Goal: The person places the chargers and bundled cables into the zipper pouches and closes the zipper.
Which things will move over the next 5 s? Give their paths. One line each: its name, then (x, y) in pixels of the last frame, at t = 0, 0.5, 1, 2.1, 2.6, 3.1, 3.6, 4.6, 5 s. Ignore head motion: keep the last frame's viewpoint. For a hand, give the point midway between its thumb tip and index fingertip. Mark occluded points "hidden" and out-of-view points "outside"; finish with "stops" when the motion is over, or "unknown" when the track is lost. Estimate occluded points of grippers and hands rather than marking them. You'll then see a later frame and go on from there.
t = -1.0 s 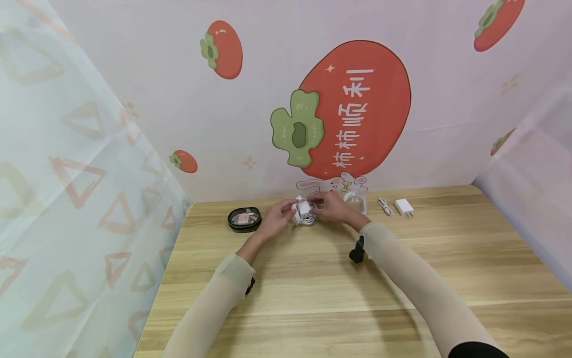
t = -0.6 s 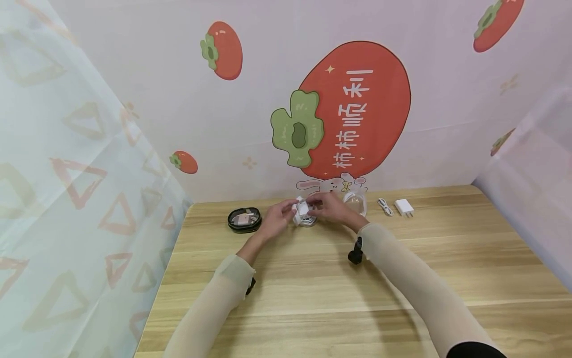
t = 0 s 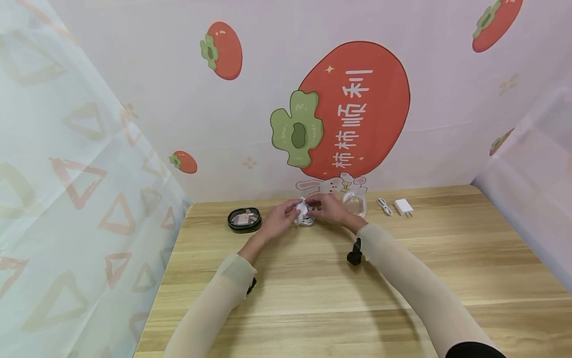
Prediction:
right hand: (305, 209) (310, 208) (313, 208) (311, 211) (309, 211) (308, 213) (312, 211) (319, 209) (320, 216)

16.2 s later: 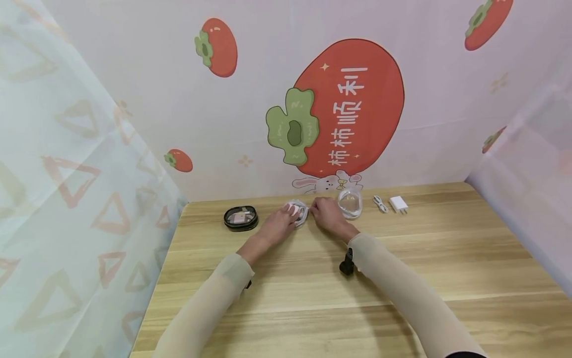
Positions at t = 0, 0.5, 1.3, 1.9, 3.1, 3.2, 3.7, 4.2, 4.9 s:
right hand: (312, 210) (310, 208) (312, 213) (310, 222) (310, 216) (310, 215) (307, 211) (304, 207) (303, 207)

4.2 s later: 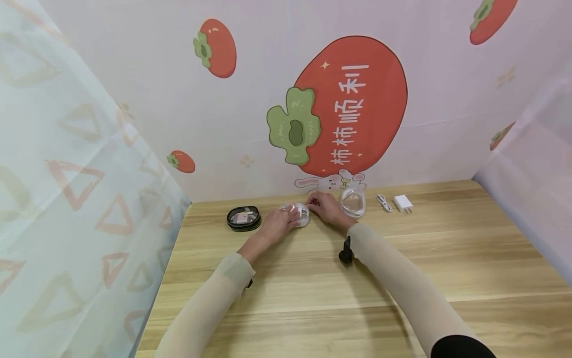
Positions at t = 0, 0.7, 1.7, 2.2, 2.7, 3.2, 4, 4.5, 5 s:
left hand: (300, 220) (300, 220) (302, 216) (309, 205) (325, 201) (339, 202) (362, 202) (365, 205) (366, 208)
right hand: (307, 207) (306, 206) (310, 207) (324, 201) (344, 196) (367, 191) (381, 202) (382, 206) (383, 208)

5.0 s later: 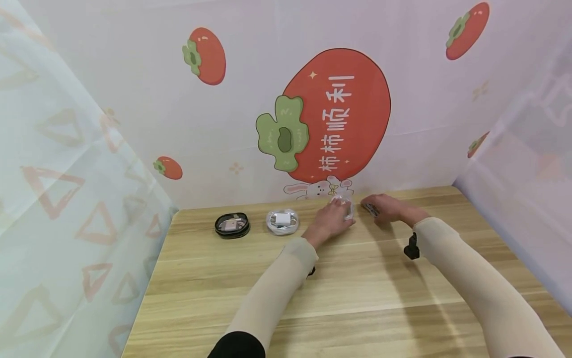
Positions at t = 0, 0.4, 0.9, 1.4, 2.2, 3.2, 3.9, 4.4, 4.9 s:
bundled white cable: (370, 209) (370, 211) (369, 211) (369, 211) (369, 211) (364, 210) (360, 207) (354, 207) (347, 209)
left hand: (354, 213) (352, 217) (350, 221) (349, 223) (350, 210) (347, 206) (343, 208) (340, 209) (337, 208)
right hand: (370, 213) (370, 214) (368, 214) (368, 214) (367, 214) (364, 213) (359, 209) (353, 209) (345, 211)

